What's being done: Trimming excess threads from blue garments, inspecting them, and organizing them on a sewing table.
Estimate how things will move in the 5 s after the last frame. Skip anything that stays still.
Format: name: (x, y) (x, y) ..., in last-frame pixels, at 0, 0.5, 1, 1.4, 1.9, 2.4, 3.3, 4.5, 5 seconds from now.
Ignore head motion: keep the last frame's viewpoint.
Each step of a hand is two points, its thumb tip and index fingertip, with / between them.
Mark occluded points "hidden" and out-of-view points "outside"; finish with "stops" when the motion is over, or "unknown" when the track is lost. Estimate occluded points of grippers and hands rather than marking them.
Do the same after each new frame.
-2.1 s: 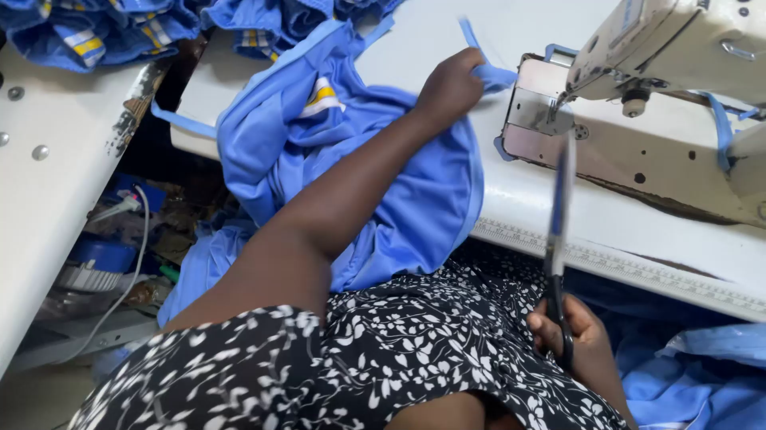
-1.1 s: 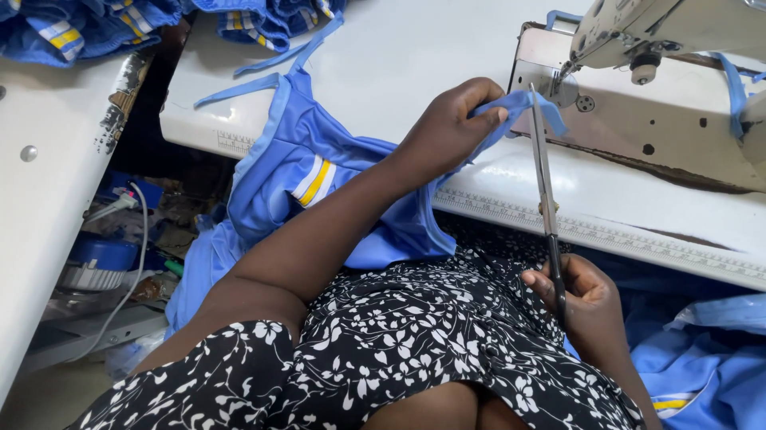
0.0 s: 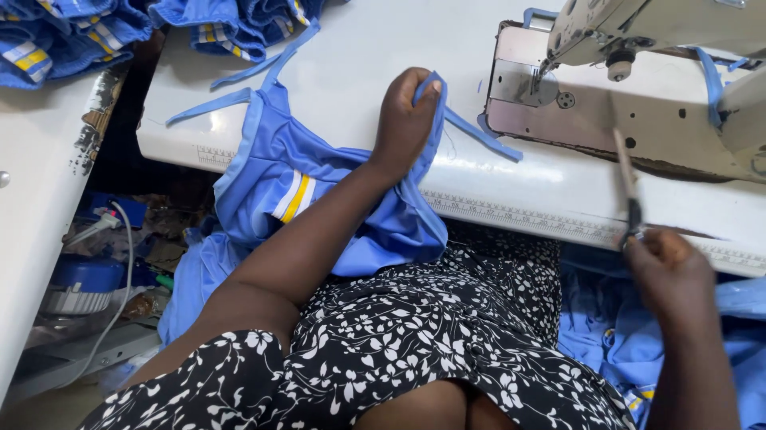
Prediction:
blue garment with light blue trim and yellow-white stripe: (314, 191) (310, 186) (309, 185) (317, 182) (315, 182) (313, 181) (317, 189) (340, 179) (444, 204)
large black-handled scissors: (630, 191) (683, 154) stops
left hand: (434, 83)/(430, 97) (444, 91)/(441, 95) (445, 91)/(444, 97) (445, 91)/(444, 101) (444, 93)/(443, 101) (443, 92)/(443, 100) (444, 93)/(443, 103) outside (395, 127)/(397, 128)
right hand: (625, 241)/(630, 244) (533, 100)/(555, 105) (538, 137)/(520, 125) (545, 100)/(542, 93) (533, 97)/(540, 93) (562, 118)/(538, 93) (492, 193)/(497, 203) (441, 191)/(455, 166) (520, 209)/(523, 217)

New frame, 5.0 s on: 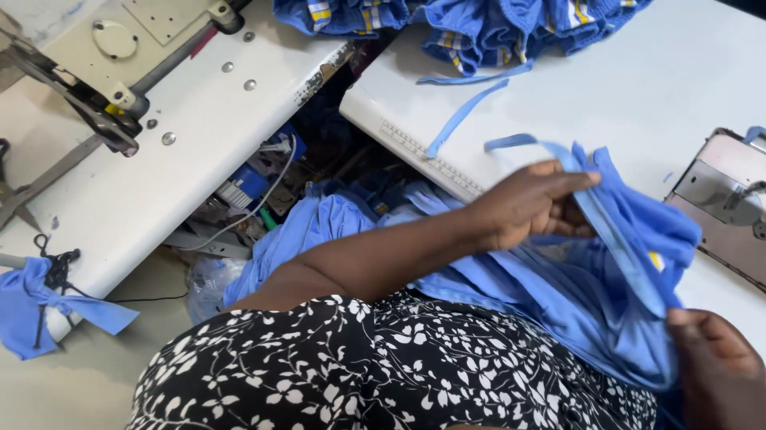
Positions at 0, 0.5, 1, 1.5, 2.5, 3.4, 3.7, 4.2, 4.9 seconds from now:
blue garment with light blue trim and yellow-white stripe: (592, 269) (580, 307) (607, 308) (615, 287) (633, 293) (605, 295) (638, 303) (617, 274) (640, 268)
left hand: (595, 178)/(585, 180) (649, 266)/(655, 254) (662, 270)/(672, 255) (635, 238)/(636, 242) (649, 258)/(648, 262) (639, 271)/(635, 252) (762, 223)/outside (691, 204)/(669, 211) outside/(722, 160)
right hand: (671, 313)/(669, 323) (668, 270)/(670, 251) (680, 269)/(687, 259) (665, 276)/(657, 277) (660, 274)/(651, 283) (637, 285)/(641, 278) (719, 245)/(729, 246) (660, 234)/(662, 233) (717, 194)/(709, 200)

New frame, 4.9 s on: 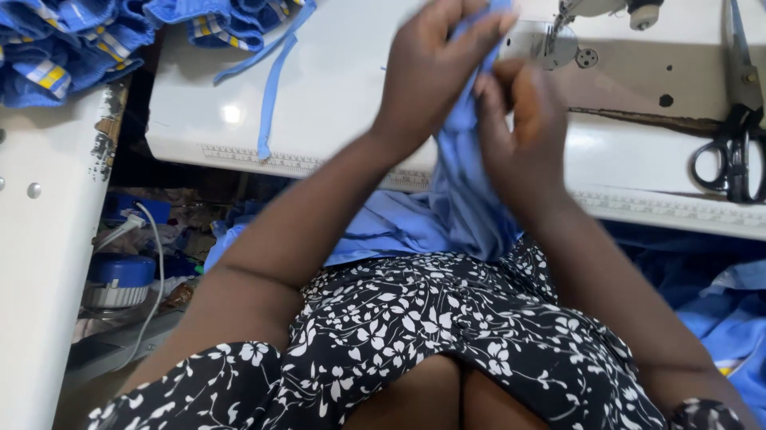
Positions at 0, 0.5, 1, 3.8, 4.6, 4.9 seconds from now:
blue garment with light blue trim and yellow-white stripe: (461, 191) (491, 169) (487, 166) (494, 180) (456, 207) (454, 200)
left hand: (505, 18)/(469, 45) (529, 33)/(514, 45) (538, 29)/(553, 4) (534, 80)/(551, 75) (487, 122)/(486, 109) (464, 122)/(484, 95)
right hand: (485, 82)/(486, 89) (545, 83)/(545, 59) (556, 97)/(555, 96) (639, 180)/(617, 172) (556, 143)/(550, 130) (533, 141)/(525, 124)

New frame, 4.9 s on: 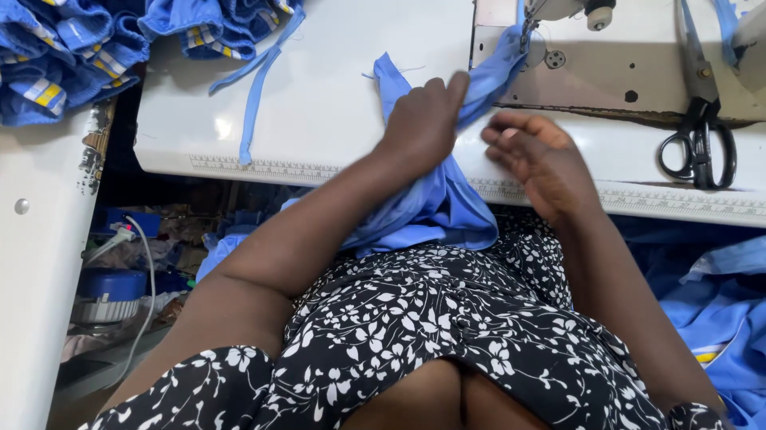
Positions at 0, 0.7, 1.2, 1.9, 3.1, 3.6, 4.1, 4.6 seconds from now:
blue garment with light blue trim and yellow-white stripe: (437, 197) (435, 164) (438, 180) (453, 183) (458, 184) (380, 119) (380, 138) (385, 143)
left hand: (441, 122)/(459, 96) (438, 102)/(453, 80) (442, 111)/(466, 84) (494, 134)/(475, 119) (494, 120)/(490, 112) (510, 76)/(501, 76) (478, 103)/(476, 96) (504, 129)/(489, 132)
right hand: (505, 136)/(498, 121) (517, 97)/(537, 105) (506, 106)/(518, 104) (503, 116)/(509, 116) (504, 116)/(499, 112) (432, 154)/(440, 143) (511, 84)/(514, 76) (516, 108)/(505, 96)

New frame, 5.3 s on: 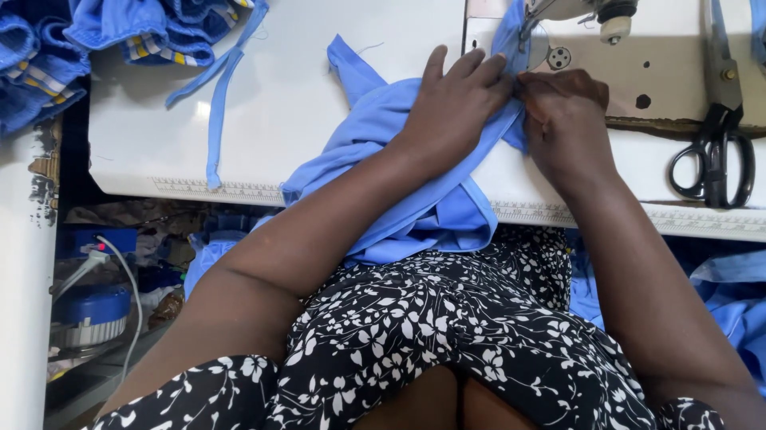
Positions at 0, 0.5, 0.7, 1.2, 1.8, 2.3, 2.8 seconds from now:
blue garment with light blue trim and yellow-white stripe: (413, 191) (421, 177) (420, 182) (403, 134) (396, 143) (389, 154) (391, 151)
left hand: (486, 98)/(508, 81) (497, 62)/(513, 47) (497, 114)/(500, 86) (535, 119)/(552, 95) (474, 148)/(482, 130) (470, 148)/(480, 128) (488, 167)/(513, 134)
right hand: (537, 104)/(514, 89) (540, 79)/(519, 61) (526, 89)/(522, 61) (465, 184)/(474, 176) (524, 152)/(520, 146) (522, 159)/(509, 132) (526, 153)/(516, 120)

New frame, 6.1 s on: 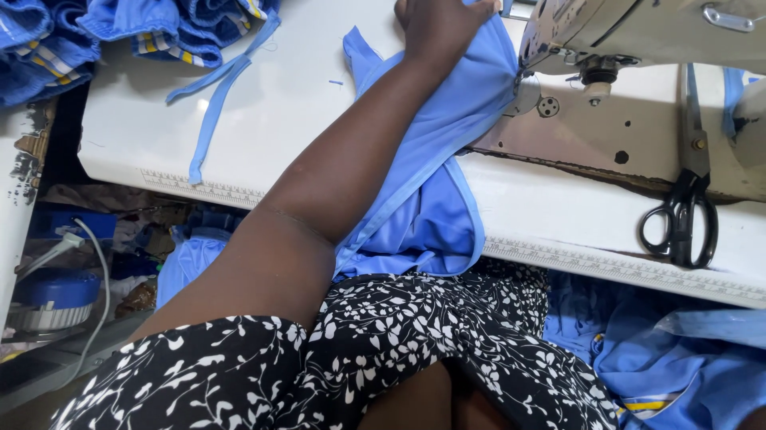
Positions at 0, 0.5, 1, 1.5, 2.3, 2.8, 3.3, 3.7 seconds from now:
blue garment with light blue trim and yellow-white stripe: hidden (374, 142) (354, 185) (359, 236) (377, 274) (359, 367) (384, 365) (325, 353)
large black-handled scissors: (692, 173) (692, 173) (692, 173) (640, 258) (573, 301) (644, 393) (563, 299) (523, 300)

